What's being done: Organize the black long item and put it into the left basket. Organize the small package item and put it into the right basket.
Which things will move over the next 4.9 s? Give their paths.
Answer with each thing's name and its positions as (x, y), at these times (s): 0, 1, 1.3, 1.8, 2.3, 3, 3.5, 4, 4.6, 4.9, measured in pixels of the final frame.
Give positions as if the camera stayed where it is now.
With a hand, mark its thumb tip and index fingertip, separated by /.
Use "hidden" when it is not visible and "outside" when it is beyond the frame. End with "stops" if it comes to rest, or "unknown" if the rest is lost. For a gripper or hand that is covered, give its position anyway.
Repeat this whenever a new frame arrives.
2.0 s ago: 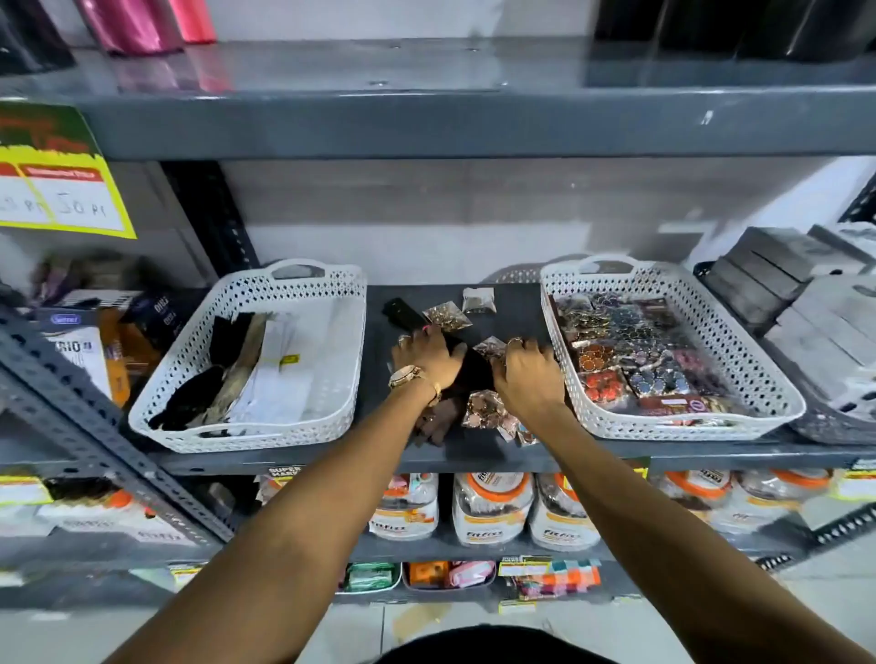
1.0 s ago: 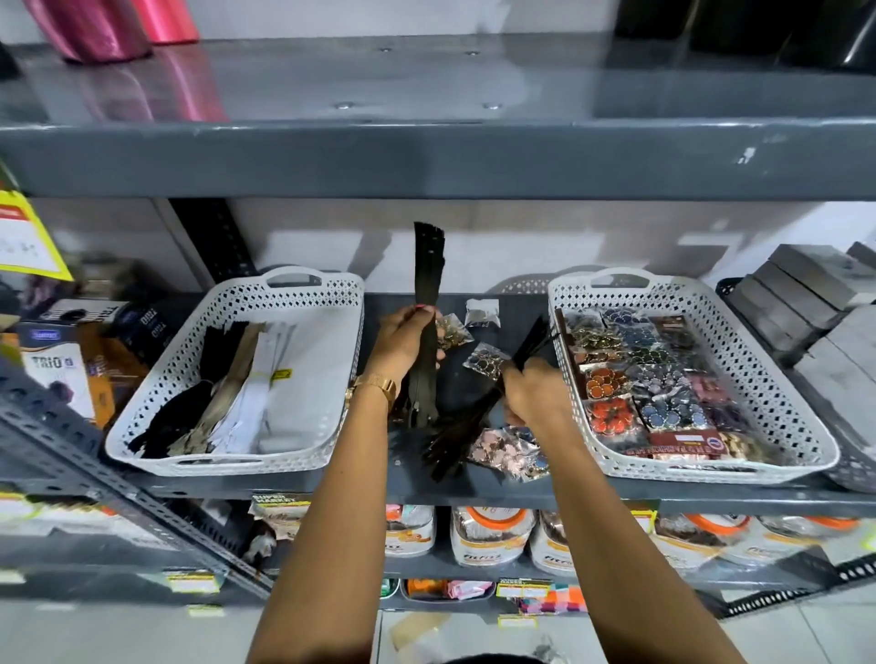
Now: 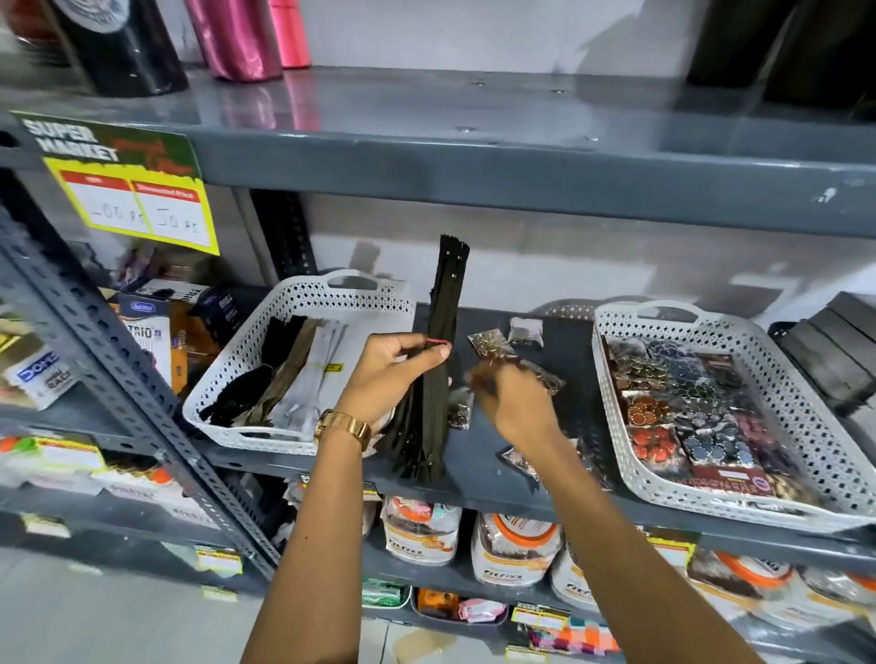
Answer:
dark olive-black zipper bundle: (439, 356) (465, 366) (462, 375) (462, 387) (460, 378) (477, 384) stops
dark brown-black zipper bundle: (418, 390) (440, 401) (439, 409) (449, 399) (439, 388) (437, 380) stops
packet of gold buttons: (490, 345) (490, 345) (490, 345) (513, 349) (529, 385) (540, 381) (542, 363) (671, 345) (719, 428) (719, 438)
shiny packet of copper buttons: (458, 408) (525, 406) (526, 400) (529, 392) (529, 398) (528, 407) (526, 396) (539, 395) (512, 382) (643, 372)
packet of dark metal-rimmed buttons: (542, 378) (542, 378) (534, 360) hidden hidden hidden hidden hidden (562, 379) (562, 379)
whitish small button packet: (526, 331) (526, 331) (526, 331) (550, 334) (575, 372) (580, 366) (583, 368) stops
packet of pink buttons: (521, 463) hidden hidden (557, 415) (562, 418) (569, 424) stops
packet of dark blue buttons: (586, 463) (599, 426) hidden hidden hidden hidden hidden (597, 401) stops
left hand: (449, 351)/(452, 346) (472, 357)/(474, 358) (466, 363)/(470, 366) (465, 379)/(461, 378) (461, 367)/(454, 369) (511, 372)/(507, 358) (546, 381)/(531, 370) (551, 397)/(521, 398) (509, 369)/(499, 360) (647, 380)/(636, 354)
right hand: (472, 378)/(472, 378) (498, 423)/(537, 384) (508, 374)/(539, 343) (496, 362)/(506, 335) (510, 395)/(537, 364) (586, 370)/(588, 345) (548, 370)/(550, 327) (673, 351)/(689, 339) (726, 421)/(737, 406) (726, 428)/(738, 412)

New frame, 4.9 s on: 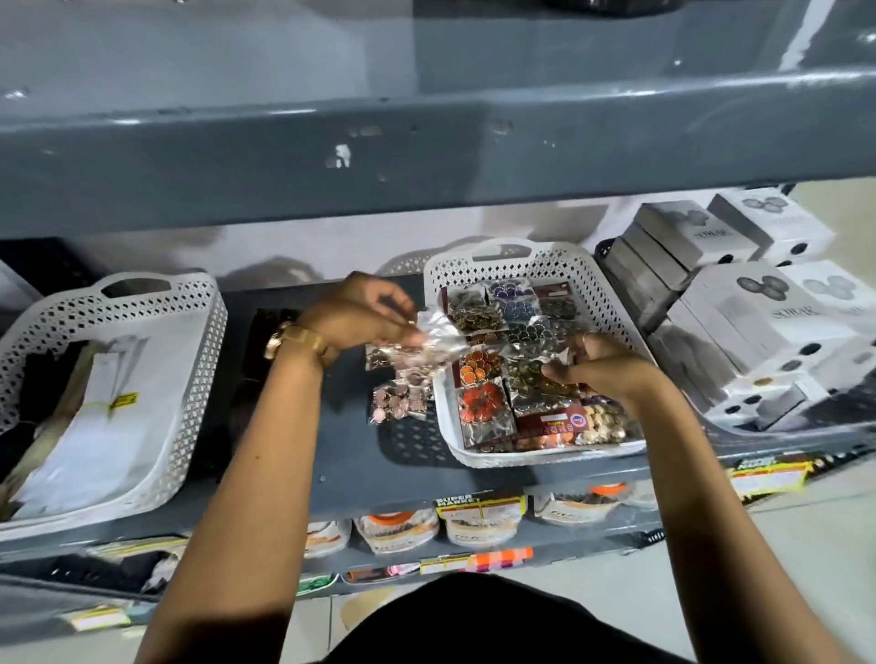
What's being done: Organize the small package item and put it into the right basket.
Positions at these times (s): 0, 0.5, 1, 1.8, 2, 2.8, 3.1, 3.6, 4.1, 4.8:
packet of gold buttons: (539, 382) (548, 409) stops
shiny packet of copper buttons: (427, 346) (485, 415) stops
packet of dark metal-rimmed buttons: (382, 356) (382, 356) (400, 350) (367, 355) (358, 316) (469, 367) stops
whitish small button packet: (412, 338) (412, 338) (412, 338) (400, 331) (414, 291) (525, 358) (526, 360) hidden hidden hidden
packet of pink buttons: (398, 403) (398, 403) (398, 403) (398, 403) (398, 403) (398, 403) (398, 403) (398, 403) (373, 404) (412, 289)
packet of dark blue buttons: (413, 376) (413, 376) (413, 376) (413, 376) (413, 376) (413, 376) (413, 376) (413, 376) (410, 387) (487, 280)
left hand: (436, 352)/(426, 324) (486, 407)/(489, 381) (381, 347)/(383, 329) (369, 362)/(361, 350) (361, 313)/(351, 299) (483, 367)/(478, 328) (478, 373)/(472, 344) (405, 331)/(393, 309) (395, 418)/(370, 393) (431, 293)/(404, 270)
right hand: (536, 376)/(558, 349) (543, 401)/(571, 371) (459, 336)/(460, 321) (397, 346)/(394, 319) (415, 303)/(425, 275) (548, 357)/(544, 365) (558, 377)/(541, 372) (476, 320)/(456, 308) (407, 357)/(400, 350) (503, 276)/(512, 261)

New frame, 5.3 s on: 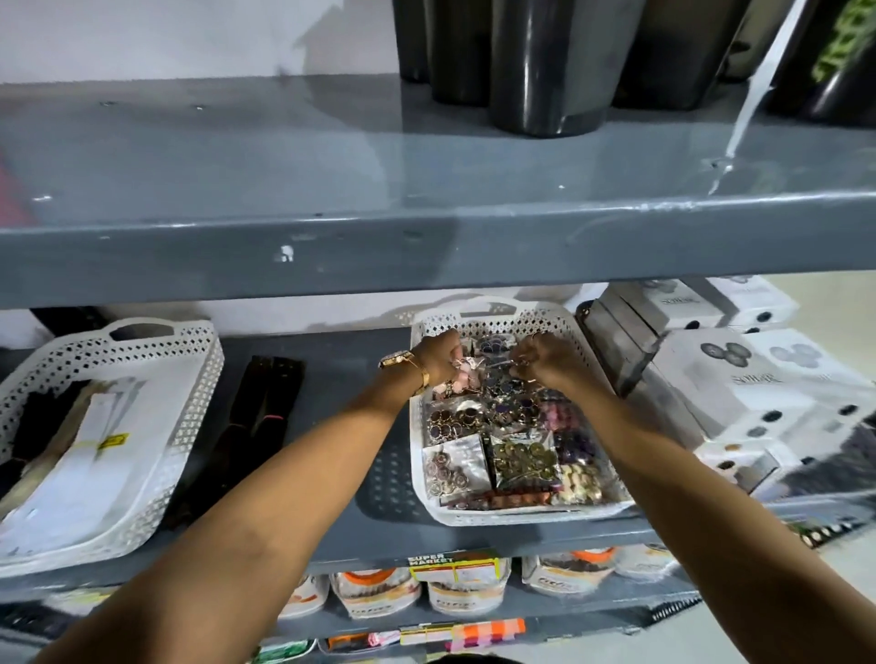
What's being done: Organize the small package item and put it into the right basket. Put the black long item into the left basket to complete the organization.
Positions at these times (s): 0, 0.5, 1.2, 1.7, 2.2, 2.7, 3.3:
dark olive-black zipper bundle: (274, 424) (274, 424) (274, 424) (258, 443) (275, 453) (140, 367) (146, 429)
dark brown-black zipper bundle: (237, 431) (237, 431) (237, 431) (234, 441) (237, 452) (81, 372) (108, 445)
left hand: (458, 379)/(459, 362) (452, 386)/(449, 373) (352, 354)/(340, 317) (233, 457)/(244, 431) (249, 459)/(257, 423) (74, 400)/(90, 355) (82, 482)/(117, 438)
right hand: (510, 372)/(511, 361) (512, 377)/(517, 365) (419, 326)/(422, 319) (261, 453)/(284, 442) (270, 444)/(284, 443) (131, 369)/(139, 334) (133, 499)/(154, 452)

